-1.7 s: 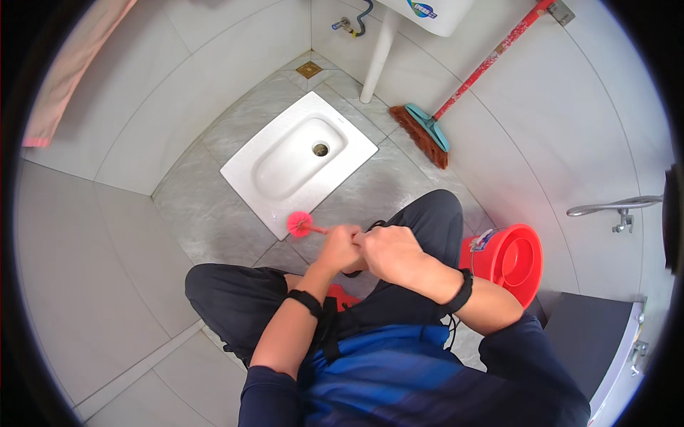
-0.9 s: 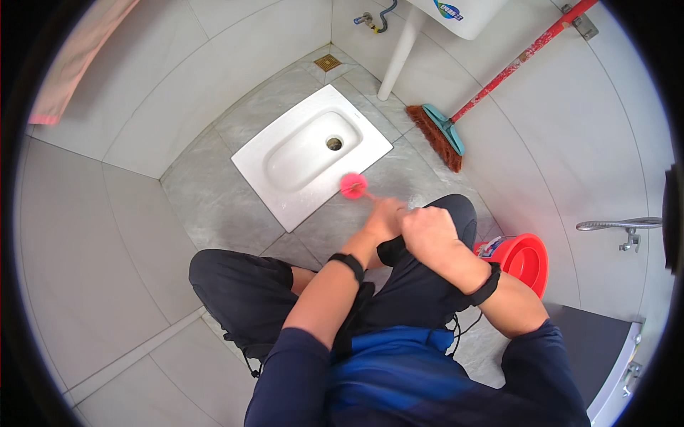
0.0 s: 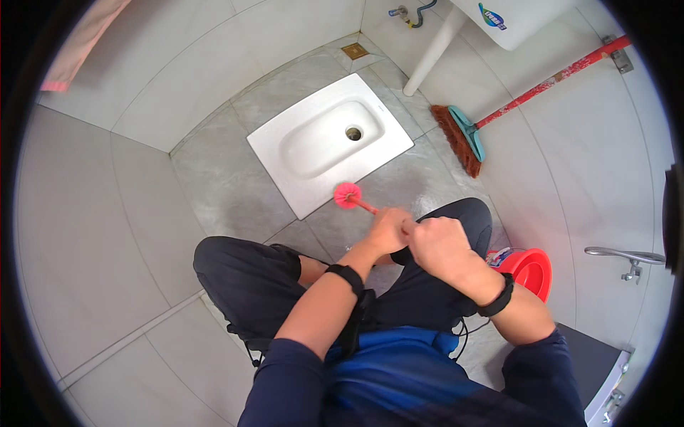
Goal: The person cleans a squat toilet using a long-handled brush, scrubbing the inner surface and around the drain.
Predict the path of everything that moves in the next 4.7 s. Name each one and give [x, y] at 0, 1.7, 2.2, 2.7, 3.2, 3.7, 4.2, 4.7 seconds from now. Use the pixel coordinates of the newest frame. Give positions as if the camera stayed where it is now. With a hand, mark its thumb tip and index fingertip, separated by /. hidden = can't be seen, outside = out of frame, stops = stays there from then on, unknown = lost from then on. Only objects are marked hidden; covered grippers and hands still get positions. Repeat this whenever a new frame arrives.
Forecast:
red toilet brush with pink bristles: [366, 206] [412, 174] [410, 178] [420, 170] [426, 156] [436, 159] [438, 162] [412, 172]
left hand: [410, 231]/[405, 228] [281, 175]/[278, 168] [219, 170]/[225, 167] [230, 169]/[234, 168] [236, 173]/[239, 172] [237, 175]/[239, 174] [239, 175]/[242, 174] [245, 174]/[248, 173]
right hand: [415, 239]/[417, 234] [451, 195]/[448, 192] [454, 197]/[451, 194] [459, 194]/[455, 188] [456, 185]/[454, 183] [457, 189]/[454, 186] [454, 191]/[454, 190] [447, 198]/[445, 196]

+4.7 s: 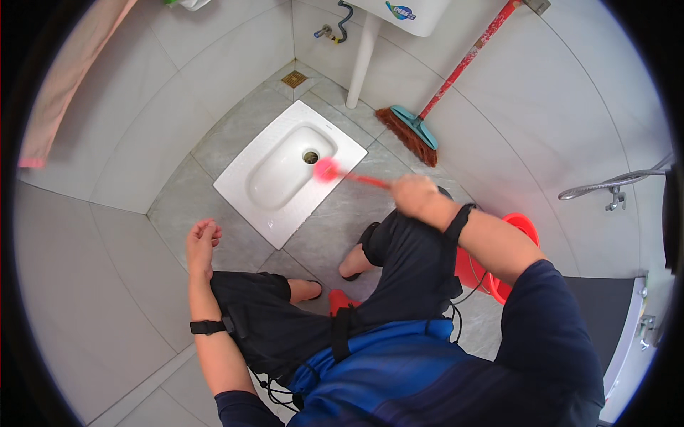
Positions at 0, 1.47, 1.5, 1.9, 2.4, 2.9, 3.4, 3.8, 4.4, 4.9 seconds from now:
red toilet brush with pink bristles: [361, 178] [327, 232] [333, 224] [329, 227] [327, 231] [362, 186] [342, 205] [314, 204] [319, 189] [324, 201]
left hand: [213, 219]/[215, 218] [216, 220]/[218, 218] [216, 220]/[218, 218] [216, 219]/[218, 218] [216, 219]/[218, 219] [215, 224]/[216, 222] [217, 223]/[218, 221] [228, 225]/[225, 220] [366, 211]/[358, 211] [365, 221]/[357, 220]
right hand: [400, 192]/[399, 191] [380, 242]/[369, 227] [386, 233]/[376, 219] [372, 246]/[369, 229] [368, 254]/[370, 238] [400, 204]/[389, 192] [378, 211]/[368, 202] [319, 218]/[332, 220] [360, 215]/[357, 213] [359, 225]/[363, 223]

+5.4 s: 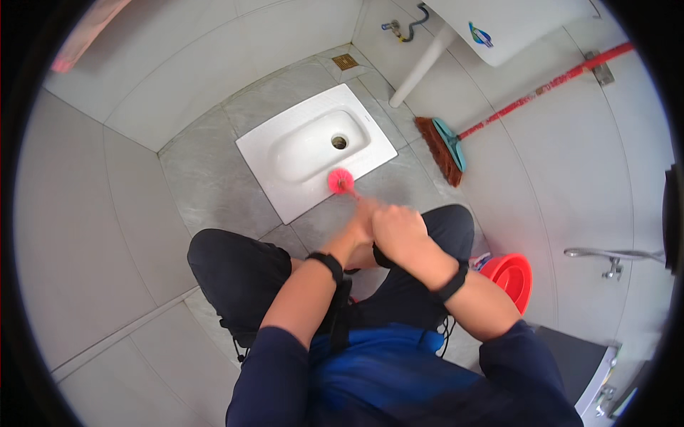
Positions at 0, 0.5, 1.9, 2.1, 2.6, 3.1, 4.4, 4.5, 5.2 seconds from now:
red toilet brush with pink bristles: [354, 194] [350, 200] [358, 192] [365, 181] [356, 181] [363, 175] [360, 164] [367, 179] [376, 177]
left hand: [386, 221]/[378, 217] [389, 223]/[382, 220] [399, 219]/[392, 218] [399, 218]/[392, 216] [389, 224]/[382, 220] [399, 218]/[392, 215] [401, 206]/[392, 204] [406, 211]/[399, 210] [417, 205]/[413, 203]
right hand: [382, 226]/[385, 222] [386, 224]/[387, 222] [397, 224]/[399, 220] [397, 222]/[399, 217] [385, 223]/[387, 221] [400, 215]/[402, 214] [406, 208]/[408, 206] [409, 213]/[410, 212] [420, 204]/[419, 199]

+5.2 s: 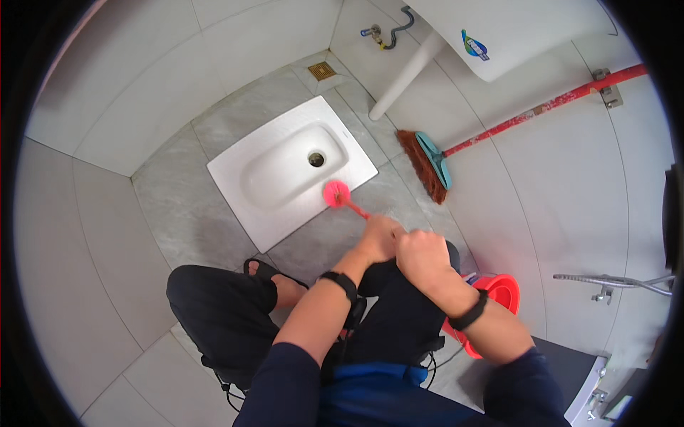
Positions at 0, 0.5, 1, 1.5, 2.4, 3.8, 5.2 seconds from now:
red toilet brush with pink bristles: [357, 209] [349, 220] [327, 232] [331, 229] [358, 246] [354, 218] [326, 239]
left hand: [402, 237]/[397, 235] [380, 243]/[371, 240] [367, 259]/[359, 257] [365, 255]/[356, 252] [311, 226]/[311, 210] [200, 282]/[196, 274] [216, 268]/[212, 263]
right hand: [404, 242]/[403, 235] [382, 253]/[381, 244] [366, 273]/[369, 272] [364, 273]/[367, 270] [391, 273]/[384, 258] [394, 246]/[386, 233] [360, 279]/[355, 258]

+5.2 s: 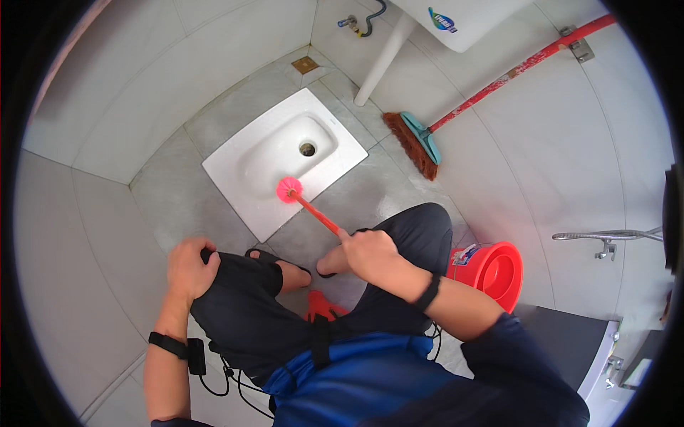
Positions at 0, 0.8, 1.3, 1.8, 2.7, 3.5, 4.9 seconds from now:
red toilet brush with pink bristles: [317, 215] [332, 196] [328, 224] [318, 202] [344, 211] [391, 198] [398, 172]
right hand: [355, 249]/[349, 230] [353, 234]/[354, 220] [355, 274]/[357, 256] [335, 262]/[343, 238] [366, 238]/[369, 235] [415, 219]/[413, 214] [414, 189]/[412, 185]

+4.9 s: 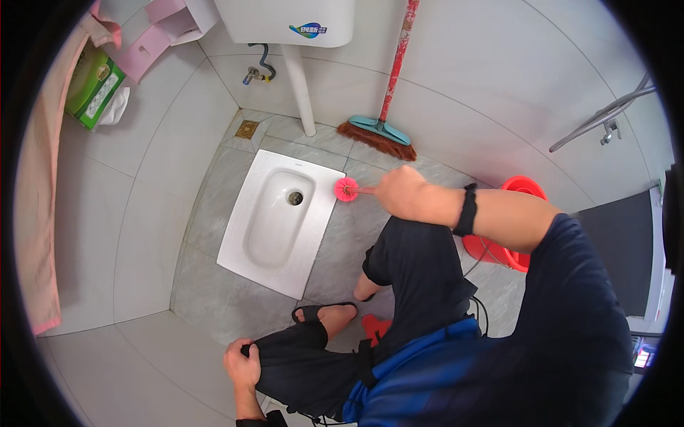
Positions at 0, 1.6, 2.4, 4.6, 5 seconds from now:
red toilet brush with pink bristles: [366, 190] [294, 185] [304, 195] [305, 197] [312, 191]
right hand: [388, 197]/[385, 193] [308, 178]/[311, 177] [311, 201]/[322, 205] [328, 199]/[328, 199] [333, 205]/[334, 206]

